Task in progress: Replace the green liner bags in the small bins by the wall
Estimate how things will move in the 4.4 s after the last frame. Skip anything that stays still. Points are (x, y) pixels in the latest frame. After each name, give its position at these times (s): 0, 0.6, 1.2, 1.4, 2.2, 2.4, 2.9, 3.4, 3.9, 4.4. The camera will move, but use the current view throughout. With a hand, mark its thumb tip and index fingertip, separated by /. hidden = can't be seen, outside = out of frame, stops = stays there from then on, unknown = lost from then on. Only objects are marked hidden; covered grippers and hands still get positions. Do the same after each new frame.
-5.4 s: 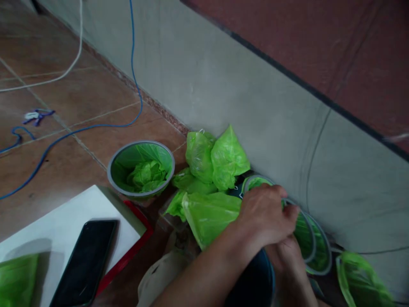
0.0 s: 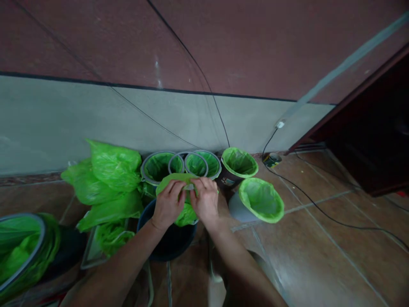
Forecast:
green plastic liner bag: (184, 198) (192, 193) (189, 198) (189, 194) (181, 176) (182, 177) (187, 180) (180, 183) (176, 165) (159, 151)
left hand: (182, 190)/(187, 185) (177, 188)/(178, 181) (163, 183)/(166, 184) (153, 184)/(158, 178) (164, 186)/(168, 176) (178, 190)/(178, 180) (171, 193)/(178, 188) (135, 174)/(137, 166) (107, 172)/(107, 167) outside
right hand: (192, 189)/(189, 182) (216, 178)/(211, 175) (216, 180)/(210, 177) (222, 179)/(215, 176) (191, 191)/(190, 175) (201, 185)/(194, 178) (216, 179)/(211, 174) (227, 177)/(222, 173) (238, 178)/(237, 173) (299, 221)/(284, 211)

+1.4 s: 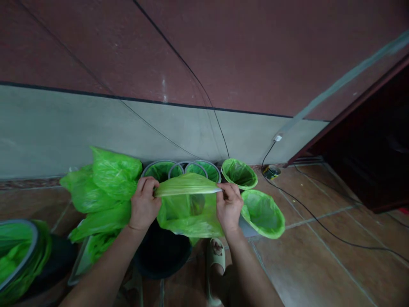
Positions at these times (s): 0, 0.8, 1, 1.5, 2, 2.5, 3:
green plastic liner bag: (189, 205) (182, 187) (183, 188) (187, 191) (181, 193) (178, 175) (165, 164)
left hand: (154, 194)/(160, 188) (165, 196)/(169, 186) (179, 201)/(179, 190) (171, 203)/(178, 198) (137, 183)/(139, 175) (110, 180)/(110, 175) (0, 184)/(6, 176)
right hand: (222, 191)/(216, 187) (191, 202)/(191, 186) (201, 196)/(194, 188) (216, 190)/(211, 185) (227, 189)/(223, 185) (238, 190)/(237, 184) (298, 237)/(282, 227)

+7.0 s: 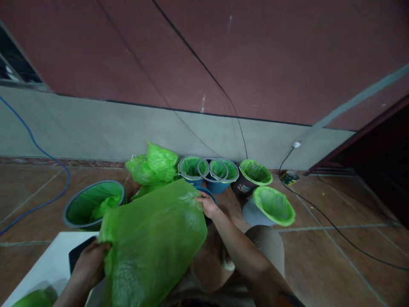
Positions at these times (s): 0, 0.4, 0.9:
green plastic liner bag: (153, 239) (166, 214) (184, 199)
left hand: (114, 246)/(112, 240) (120, 198)/(101, 179) (131, 184)/(134, 181)
right hand: (194, 200)/(195, 193) (224, 182)/(221, 171) (236, 181)/(233, 180)

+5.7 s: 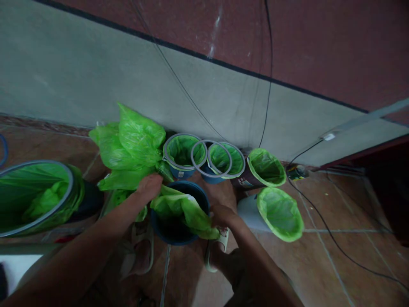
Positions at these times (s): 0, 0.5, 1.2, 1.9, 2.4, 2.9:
green plastic liner bag: (183, 211) (187, 212) (186, 217) (183, 217) (186, 213) (180, 223)
left hand: (160, 187)/(162, 190) (176, 184)/(185, 184) (193, 192)/(188, 186) (191, 186)/(186, 190) (160, 193)/(162, 180) (166, 195)/(169, 192)

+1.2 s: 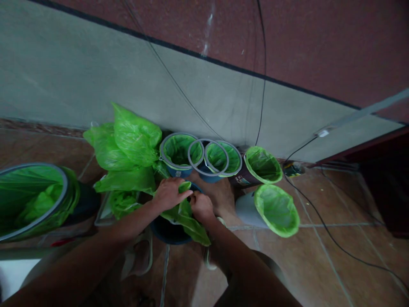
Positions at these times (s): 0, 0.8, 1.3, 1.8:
left hand: (190, 191)/(185, 186) (188, 186)/(184, 190) (157, 194)/(159, 180) (164, 195)/(167, 192)
right hand: (193, 198)/(192, 198) (182, 207)/(186, 207) (206, 201)/(202, 196) (209, 205)/(205, 204)

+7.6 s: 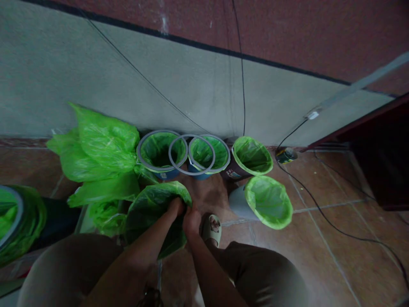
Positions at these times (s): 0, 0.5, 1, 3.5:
green plastic liner bag: (157, 217) (158, 219) (163, 215) (166, 214)
right hand: (191, 208)/(191, 203) (179, 189)/(178, 183) (194, 206)/(195, 203) unknown

